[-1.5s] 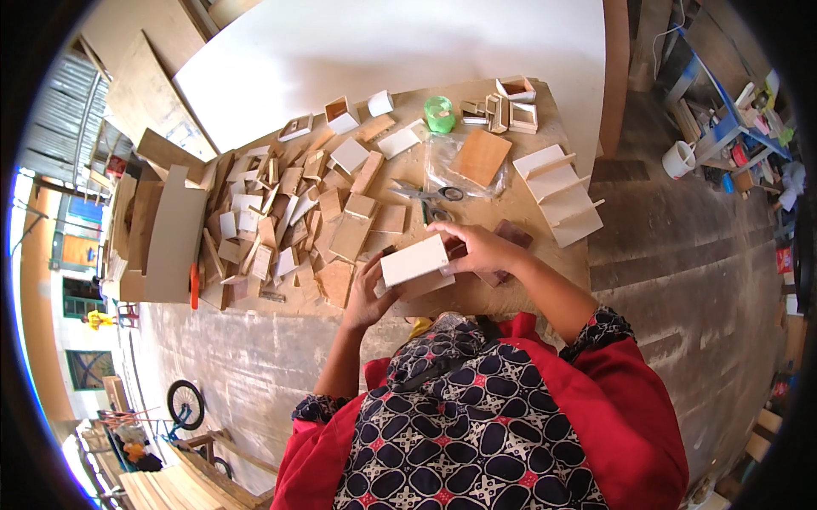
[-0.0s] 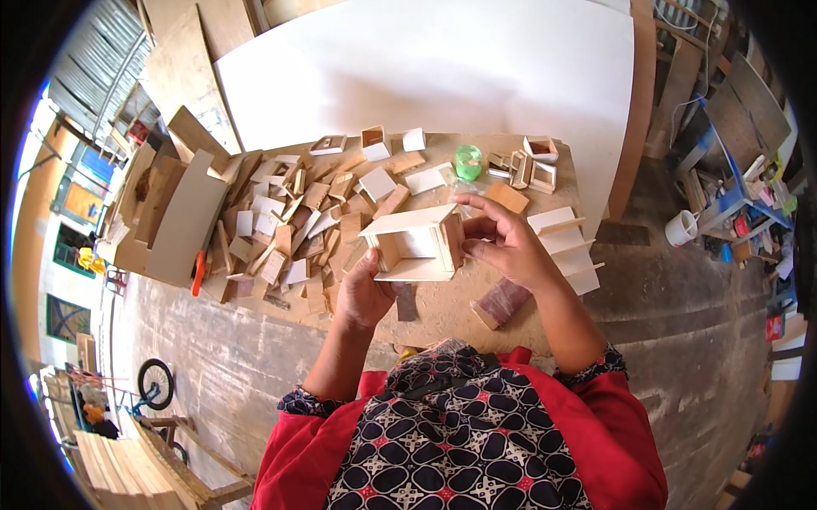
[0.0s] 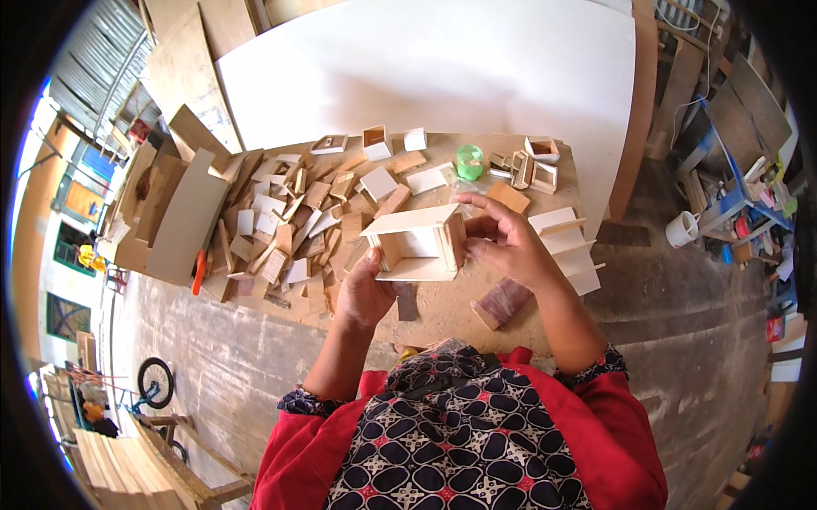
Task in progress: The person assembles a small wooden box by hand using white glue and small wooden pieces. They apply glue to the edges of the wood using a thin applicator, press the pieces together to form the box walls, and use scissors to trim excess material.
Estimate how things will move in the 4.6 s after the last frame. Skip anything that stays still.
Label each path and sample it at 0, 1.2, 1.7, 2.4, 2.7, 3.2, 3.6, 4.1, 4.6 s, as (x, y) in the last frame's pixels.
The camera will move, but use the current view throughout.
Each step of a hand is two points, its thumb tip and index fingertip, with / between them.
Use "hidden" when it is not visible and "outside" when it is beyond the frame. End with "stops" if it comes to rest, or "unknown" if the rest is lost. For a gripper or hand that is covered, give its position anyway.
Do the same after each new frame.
small open wooden box with white sides: (415, 245) (402, 306) (361, 320) (303, 305) (300, 298) (302, 298) (316, 311) (337, 304) (342, 310)
small white rectangular panel: (421, 242) (430, 260) (375, 214) (335, 222) stops
large white panel with bare wood edge strip: (268, 212) (268, 212) (268, 212) (268, 212) (268, 212) (269, 210) (328, 214) (353, 198) (332, 203)
left hand: (371, 247)/(395, 231) (370, 305)/(386, 272) (329, 326)/(338, 280) (279, 313)/(288, 275) (278, 307)/(285, 270) (282, 310)/(283, 271) (293, 318)/(297, 278) (319, 318)/(308, 274) (327, 326)/(297, 273)
right hand: (468, 243)/(458, 198) (464, 258)/(461, 233) (409, 208)/(408, 193) (289, 205)/(290, 191) (278, 219)/(271, 195) (271, 195)/(268, 189) (353, 224)/(340, 227) (377, 187)/(385, 187) (357, 199)/(361, 199)

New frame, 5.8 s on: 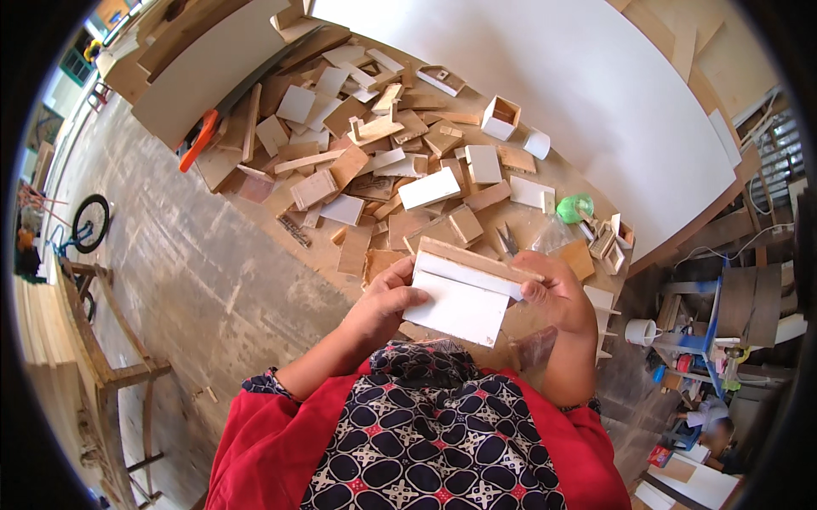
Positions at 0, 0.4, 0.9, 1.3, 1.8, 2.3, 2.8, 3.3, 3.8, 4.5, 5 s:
small open wooden box with white sides: (457, 307) (451, 276) (466, 262) (480, 266) (490, 276) (497, 289) (520, 298) (531, 292) (513, 293) (448, 319) (368, 306)
large white panel with bare wood edge strip: (470, 270) (470, 223) (491, 211) (513, 218) (532, 231) (553, 250) (548, 248) (554, 246) (560, 265) (534, 230) (436, 131)
left hand: (423, 296)/(439, 257) (409, 254)/(436, 248) (427, 232)/(451, 229) (443, 236)/(459, 229) (455, 246)/(474, 237) (462, 254)/(484, 238) (496, 278)/(497, 246) (505, 264)/(515, 259) (487, 268)/(504, 265) (416, 310)/(432, 279) (332, 302)/(349, 259)
right hand: (521, 292)/(504, 271) (520, 279)/(505, 249) (529, 261)/(519, 232) (537, 272)/(535, 236) (544, 288)/(553, 250) (555, 304)/(564, 265) (553, 295)/(559, 265) (560, 294)/(563, 266) (565, 314)/(571, 282) (547, 264)/(546, 248) (476, 165)/(472, 153)

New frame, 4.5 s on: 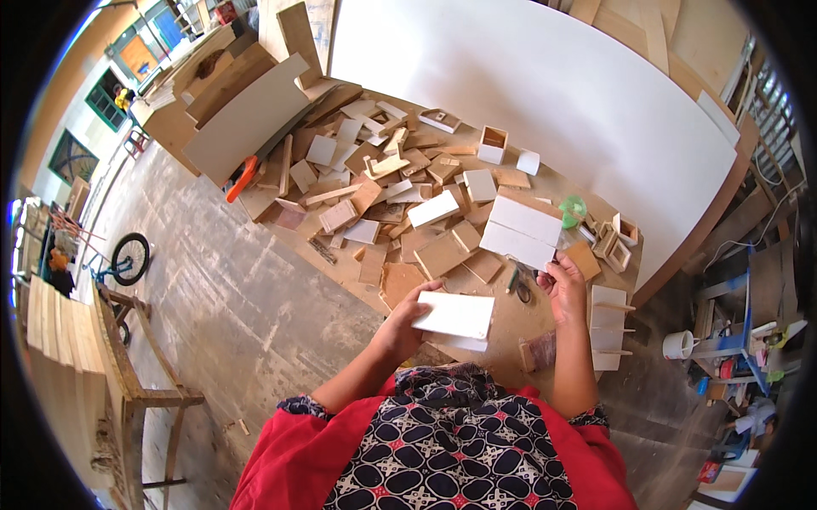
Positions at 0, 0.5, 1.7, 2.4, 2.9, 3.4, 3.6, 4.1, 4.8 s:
small open wooden box with white sides: (454, 317) (382, 307) (343, 247) (378, 260) (387, 264) (405, 277) (395, 247) (410, 249) (421, 256)
large white panel with bare wood edge strip: (522, 228) (430, 159) (416, 194) stops
narrow plank, white on one face: hidden hidden (363, 125) (378, 232) (393, 268) (402, 244) (415, 237) (447, 223) (461, 231)
left hand: (423, 306)/(440, 284) (351, 302)/(368, 272) (317, 241)/(330, 216) (353, 279)/(340, 210) (374, 308)/(344, 235) (368, 281)/(375, 237) (360, 237)/(386, 238) (371, 231)/(402, 243) (385, 238)/(411, 247)
right hand: (547, 263)/(545, 250) (472, 186)/(468, 177) (404, 135)/(404, 136) (432, 227)/(421, 228) (450, 259)/(435, 257) (454, 243)/(445, 248) (458, 231)/(441, 239) (444, 247)/(448, 233) (463, 237)/(460, 241)

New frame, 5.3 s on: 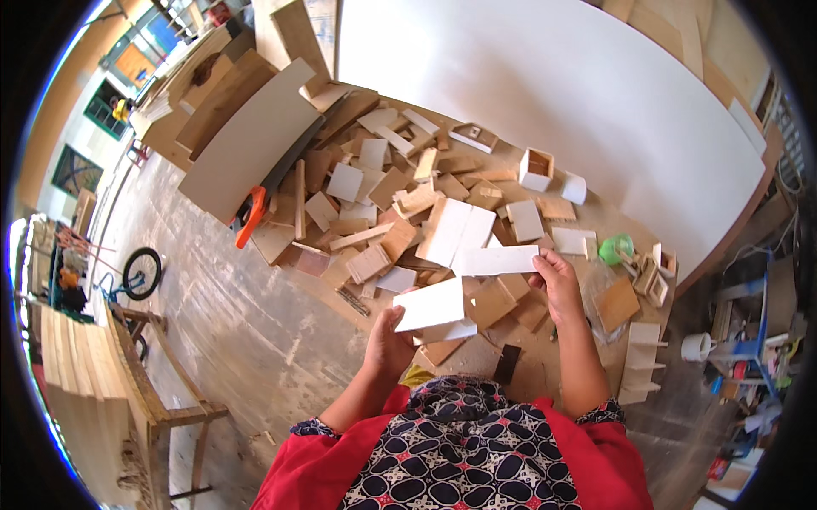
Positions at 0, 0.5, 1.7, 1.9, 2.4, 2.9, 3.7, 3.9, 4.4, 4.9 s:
small open wooden box with white sides: (434, 310) (392, 318) (406, 318) (411, 328) (427, 363) (438, 362) (445, 312) (460, 311) (509, 306) (556, 309)
narrow plank, white on one face: (495, 260) (446, 241) stops
wider plywood panel, white on one face: (373, 156) (373, 156) (429, 167) (447, 247) (433, 338) (440, 339) (477, 298) (497, 294) (517, 309) (567, 317)
left hand: (398, 307)/(415, 292) (358, 316)/(376, 291) (373, 319)/(376, 273) (381, 339)/(372, 271) (399, 384)/(379, 295) (405, 381)/(388, 294) (399, 295)/(434, 290) (416, 292)/(445, 291) (456, 285)/(489, 287) (526, 312)/(532, 283)
right hand: (534, 258)/(525, 255) (466, 193)/(467, 185) (460, 162)/(459, 137) (478, 240)/(485, 222) (480, 334)/(480, 332) (493, 341)/(490, 335) (491, 313)/(477, 283) (501, 309)/(490, 279) (539, 321)/(534, 284) (609, 312)/(592, 298)

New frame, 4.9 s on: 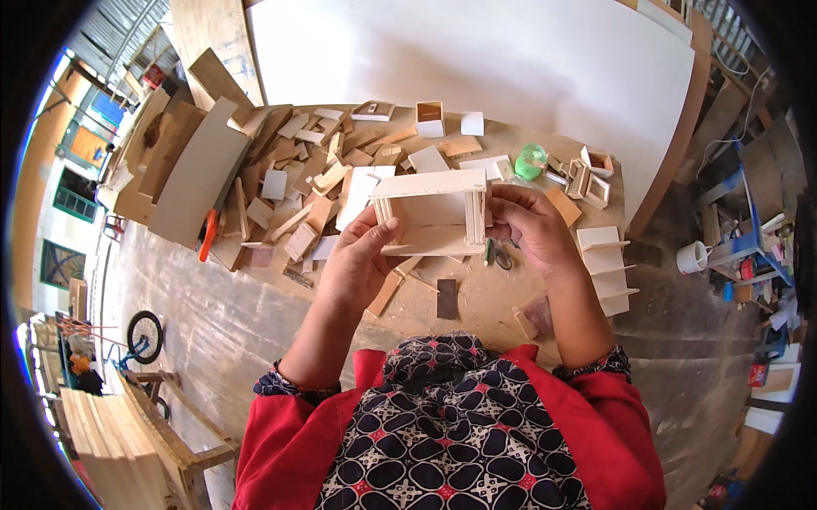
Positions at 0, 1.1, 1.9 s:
small open wooden box with white sides: (430, 214) (446, 216) (449, 192)
wider plywood panel, white on one face: (429, 212) (447, 214) (453, 189)
left hand: (389, 220)/(402, 199) (404, 223)/(411, 193) (392, 198)/(400, 168)
right hand: (493, 201)/(474, 196) (516, 207)/(495, 200) (495, 221)/(488, 170)

